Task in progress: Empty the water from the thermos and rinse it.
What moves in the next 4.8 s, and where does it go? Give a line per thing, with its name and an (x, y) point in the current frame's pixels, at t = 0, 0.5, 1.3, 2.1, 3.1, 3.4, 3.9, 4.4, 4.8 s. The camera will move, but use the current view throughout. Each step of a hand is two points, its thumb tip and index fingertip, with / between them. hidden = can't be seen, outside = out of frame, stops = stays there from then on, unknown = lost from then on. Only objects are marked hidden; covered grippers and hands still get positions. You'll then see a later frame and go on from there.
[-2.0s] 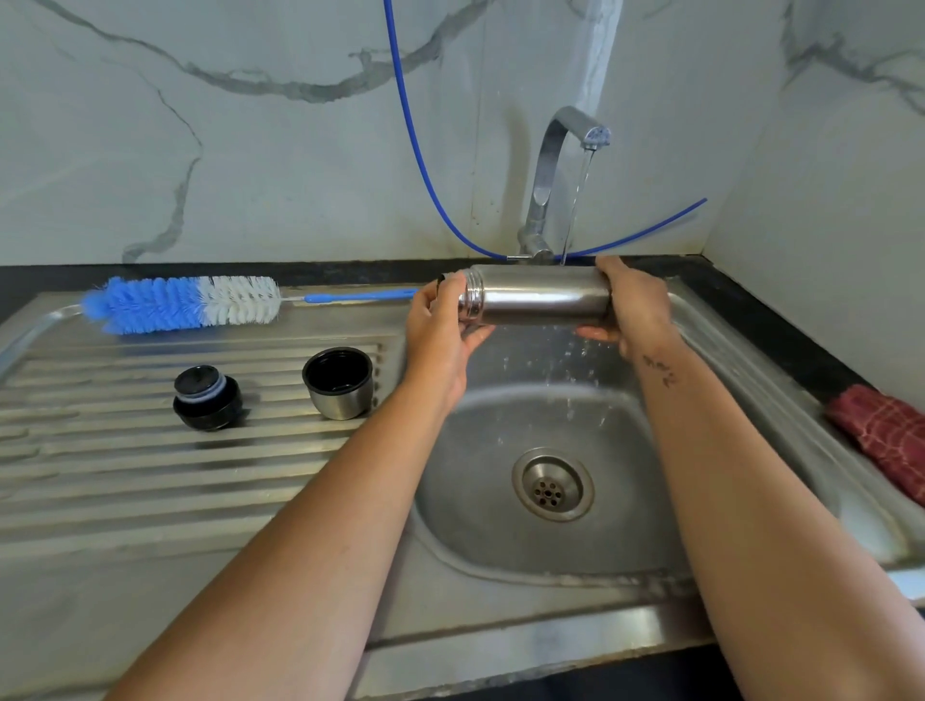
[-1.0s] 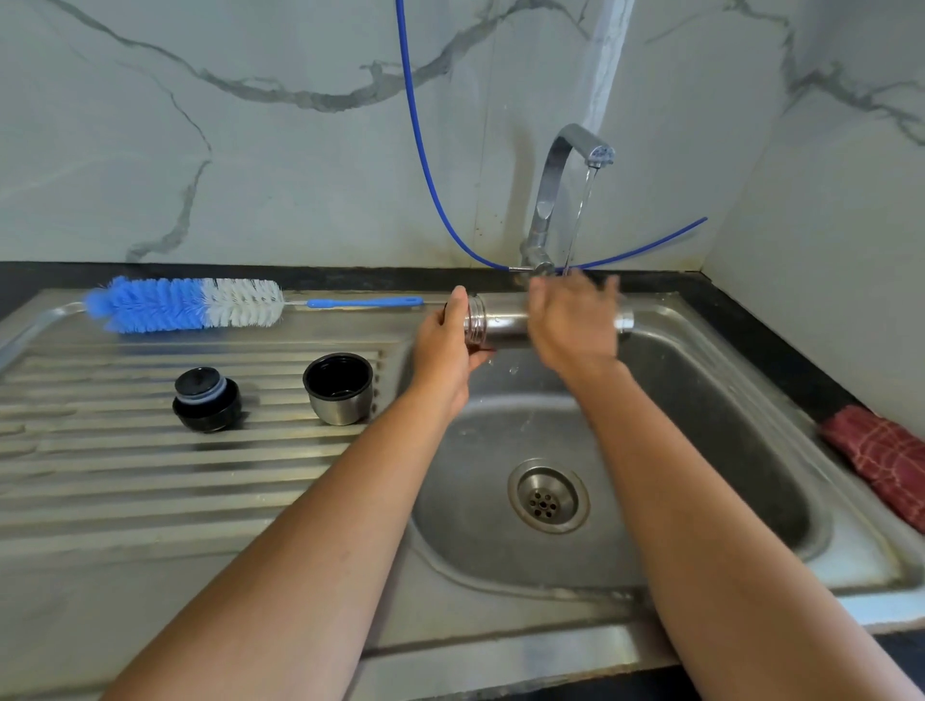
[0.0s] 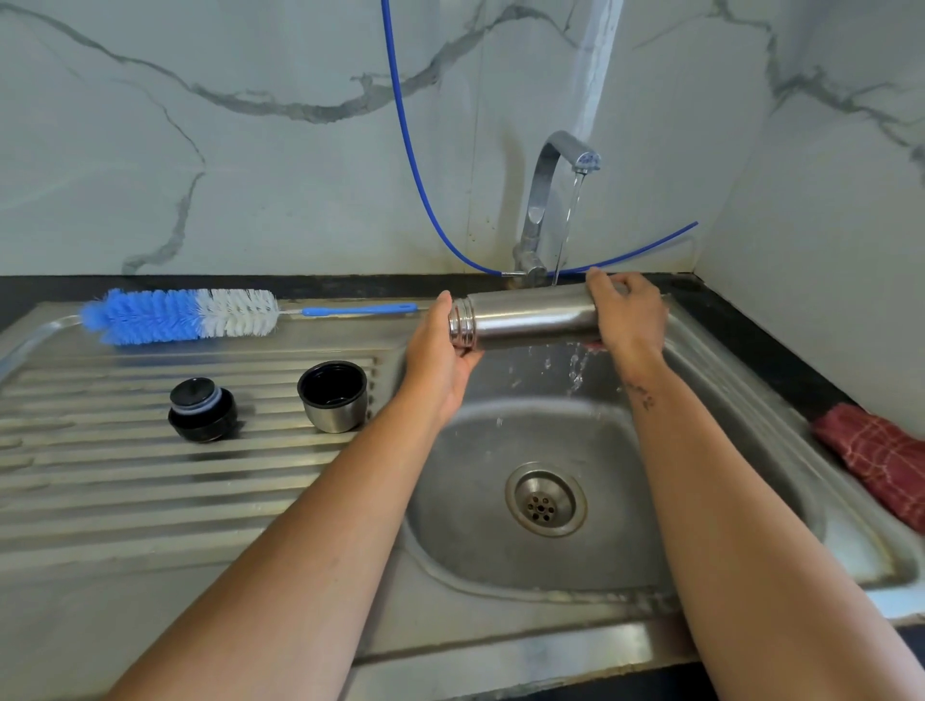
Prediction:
stainless steel thermos body: (532, 315) (553, 300) (520, 297) (486, 305) (489, 320) (501, 323) (493, 324) (492, 328) (506, 325)
chrome faucet handle: (532, 275) (532, 275) (532, 275) (532, 275) (532, 275) (532, 275) (533, 259) stops
left hand: (456, 301)/(469, 310) (459, 313)/(484, 321) (429, 322)/(445, 320) (395, 357)/(425, 353) (399, 358)/(417, 351) (404, 362)/(420, 355) (398, 360)/(408, 354) (398, 360)/(407, 353) (416, 368)/(433, 358)
right hand: (599, 267)/(602, 277) (531, 265)/(543, 285) (581, 238)/(593, 251) (506, 247)/(540, 267) (515, 267)/(562, 300) (586, 255)/(584, 255) (520, 276)/(516, 271) (524, 260)/(524, 266) (575, 257)/(559, 278)

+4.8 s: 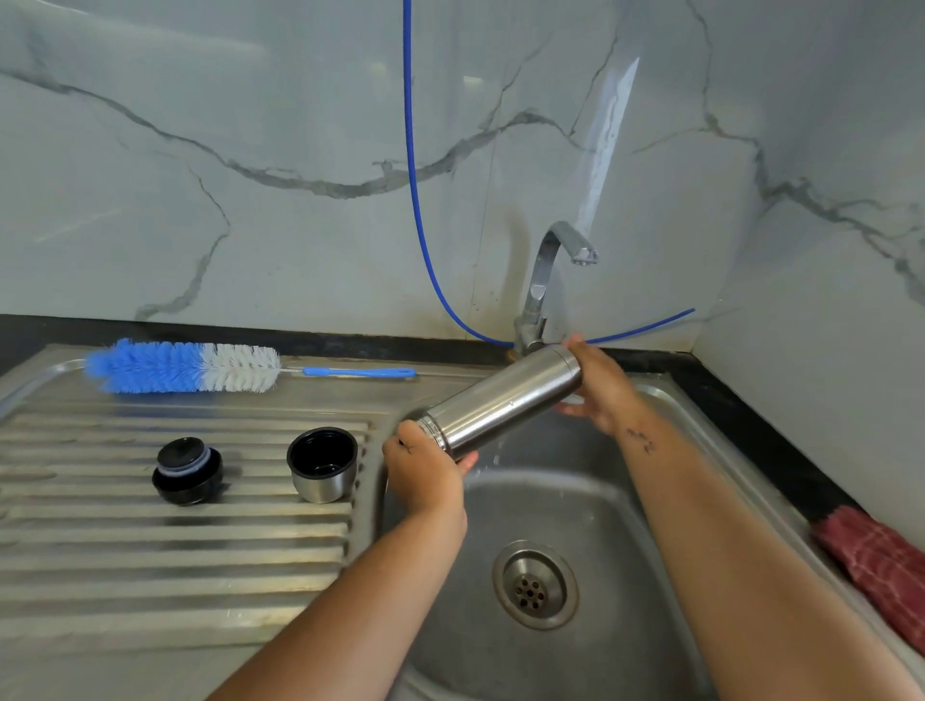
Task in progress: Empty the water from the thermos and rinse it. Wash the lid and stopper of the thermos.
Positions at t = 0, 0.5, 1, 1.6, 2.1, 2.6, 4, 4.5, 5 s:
stainless steel thermos body: (503, 399) (549, 414) (549, 388) (536, 407) (542, 424) (292, 426) outside outside outside
left hand: (409, 438)/(427, 427) (465, 422)/(476, 433) (546, 450)/(517, 397) (535, 466)/(517, 424) (555, 469)/(526, 430) (303, 531)/(274, 430) outside outside outside
right hand: (574, 336)/(558, 353) (565, 381)/(610, 372) (517, 377)/(588, 344) (506, 397)/(568, 363) (515, 401)/(576, 375) (200, 414)/(325, 333) outside outside/(108, 300) (288, 498)/(333, 453)

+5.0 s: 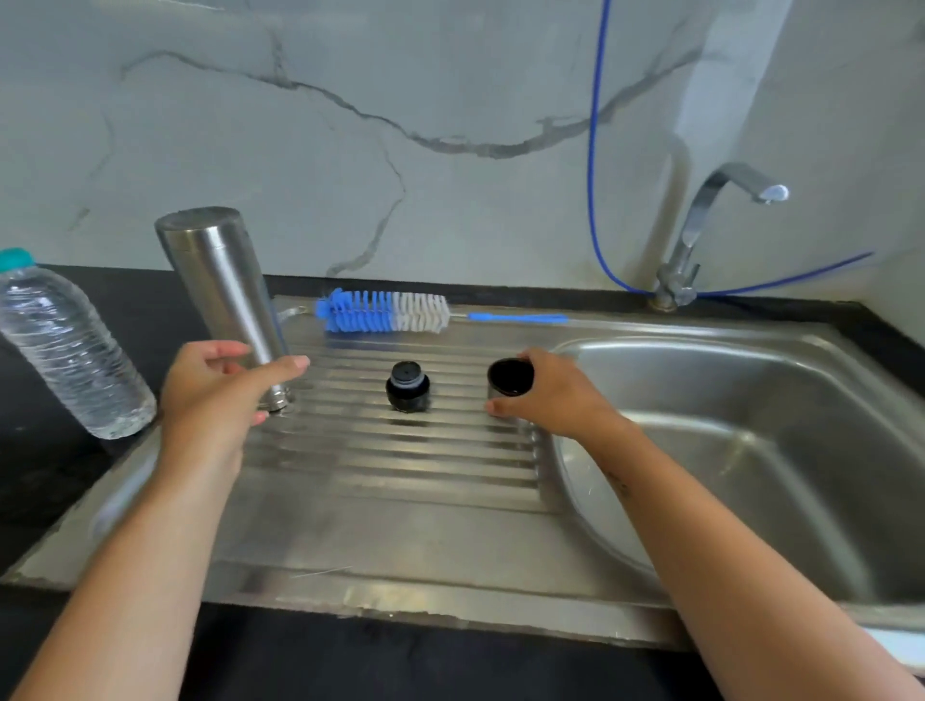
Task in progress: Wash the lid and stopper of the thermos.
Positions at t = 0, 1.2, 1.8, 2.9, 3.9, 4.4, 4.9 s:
steel cup lid with black lining: (510, 386) (697, 337) (694, 343) (680, 350) (704, 346) (663, 370) (620, 372)
left hand: (318, 356)/(263, 342) (673, 269)/(670, 281) (653, 312)/(649, 292) (622, 378)/(623, 373) (618, 378)/(622, 371) (633, 382)/(614, 358) (637, 400)/(616, 355)
right hand: (489, 409)/(515, 378) (676, 340)/(706, 325) (672, 349)/(703, 333) (661, 356)/(695, 340) (707, 331)/(705, 348) (649, 371)/(662, 367) (629, 322)/(635, 337)

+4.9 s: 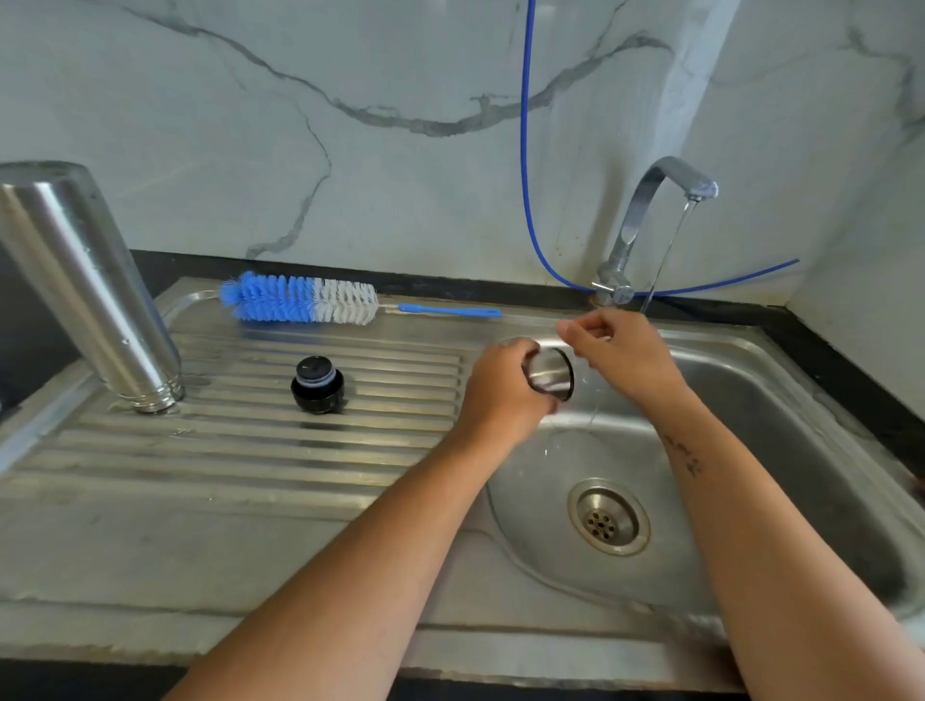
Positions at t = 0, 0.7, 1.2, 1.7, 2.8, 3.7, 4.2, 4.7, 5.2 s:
steel cup lid with black lining: (548, 373) (555, 422) (555, 401) (471, 337) (425, 315) (425, 311) (411, 322) (425, 300) (398, 291)
blue and white bottle brush: (340, 301) (348, 299) (485, 319) (591, 334) (537, 341) (529, 344) (514, 327) (542, 349) (524, 306)
left hand: (563, 403)/(545, 354) (543, 426)/(554, 387) (573, 424)/(549, 380) (468, 317)/(476, 333) (436, 275)/(436, 304) (443, 278)/(442, 298) (424, 290)/(420, 314) (438, 259)/(430, 290) (383, 246)/(380, 276)
right hand: (558, 320)/(566, 335) (472, 319)/(478, 316) (599, 350)/(597, 361) (679, 359)/(676, 392) (630, 362)/(642, 390) (615, 368)/(645, 405) (619, 333)/(636, 363) (621, 374)/(654, 418) (609, 364)/(613, 400)

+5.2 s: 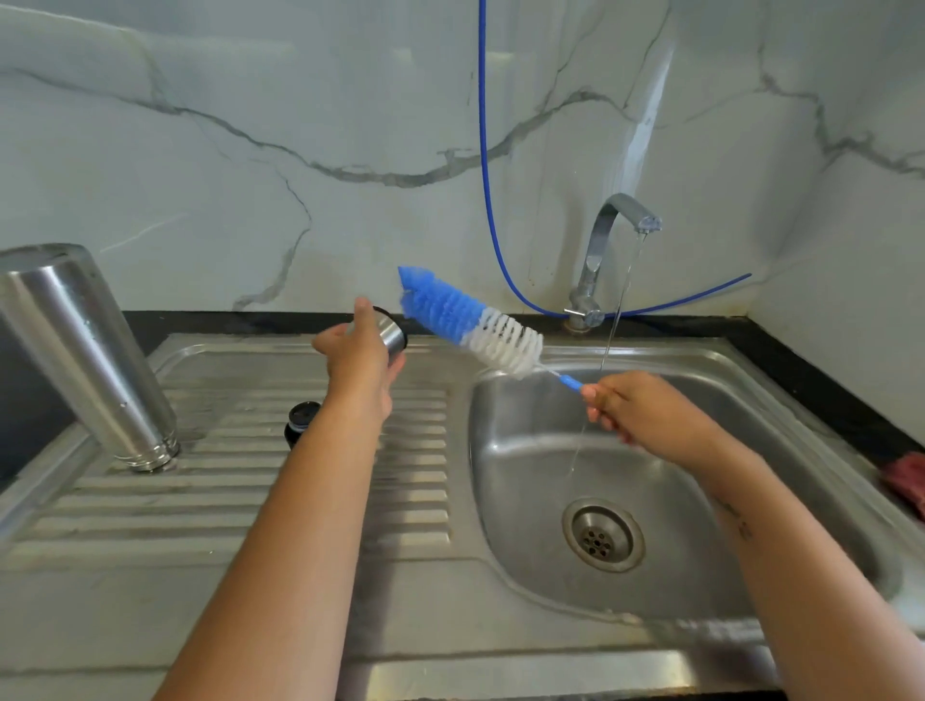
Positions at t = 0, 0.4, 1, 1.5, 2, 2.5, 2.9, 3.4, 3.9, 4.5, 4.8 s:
steel cup lid with black lining: (382, 334) (426, 336) (365, 318) (439, 323) (387, 313) (414, 318) (394, 319) (411, 320) (404, 308) (402, 306) (426, 315)
blue and white bottle brush: (499, 340) (464, 318) (435, 327) (470, 292) (457, 328) (471, 311) (449, 311) (469, 298) (458, 303) (466, 295) (470, 294)
left hand: (364, 294)/(364, 321) (443, 311)/(449, 316) (373, 282)/(378, 287) (437, 293)/(449, 299) (402, 285)/(407, 290) (434, 294)/(441, 300) (418, 290)/(430, 293) (430, 288)/(429, 301) (398, 280)/(417, 280) (410, 277)/(410, 285) (438, 290)/(446, 297)
right hand: (583, 387)/(590, 420) (529, 390)/(543, 420) (529, 391)/(543, 425) (529, 373)/(529, 394) (535, 387)/(537, 410) (540, 372)/(544, 399) (522, 373)/(531, 397) (541, 370)/(525, 387) (528, 374)/(535, 395) (542, 371)/(532, 394) (538, 367)/(542, 391)

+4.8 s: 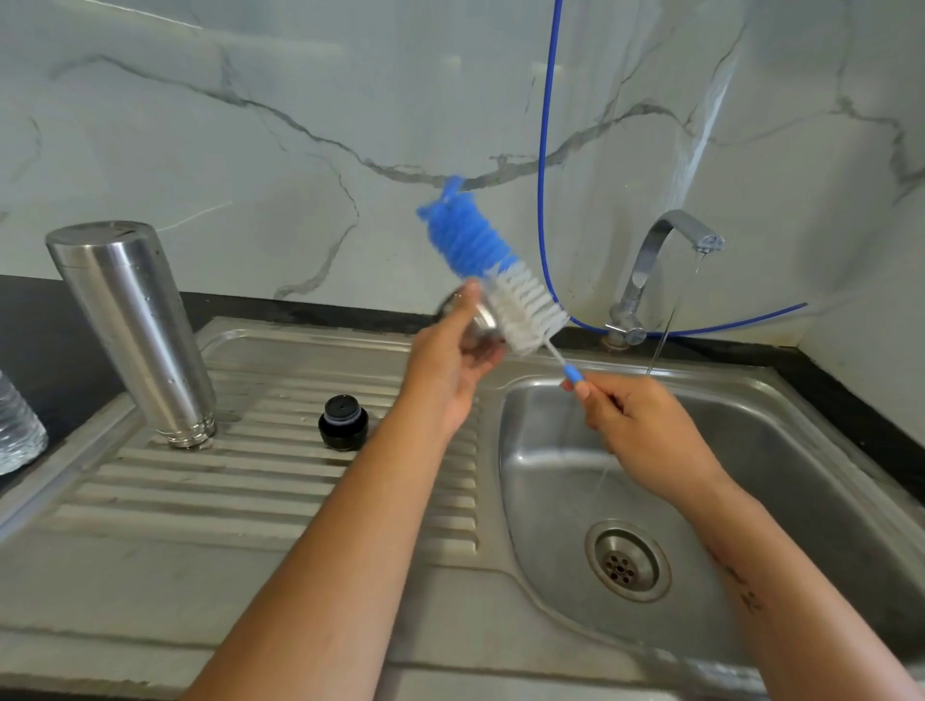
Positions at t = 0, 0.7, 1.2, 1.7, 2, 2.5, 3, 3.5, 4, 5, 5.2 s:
steel cup lid with black lining: (471, 319) (472, 315) (449, 321) (464, 334) (466, 334) (484, 329) (622, 401) (661, 373) (647, 376) (601, 362) (587, 394)
blue and white bottle brush: (517, 302) (533, 297) (509, 319) (507, 311) (505, 309) (535, 296) (828, 270) (817, 290) (808, 284) (737, 245) (729, 247)
left hand: (486, 295)/(492, 303) (489, 298)/(486, 301) (462, 278)/(463, 291) (487, 291)/(489, 303) (482, 290)/(488, 299) (506, 294)/(489, 306) (646, 378)/(632, 386) (633, 340)/(675, 382) (642, 343)/(661, 384) (639, 393)/(578, 358) (611, 424)/(560, 391)
right hand: (583, 382)/(583, 407) (593, 383)/(574, 395) (580, 394)/(573, 416) (574, 387)/(567, 401) (573, 388)/(557, 402) (607, 374)/(583, 377) (763, 372)/(731, 356) (760, 377)/(732, 363) (754, 374)/(726, 360) (712, 359)/(683, 345) (703, 359)/(676, 347)

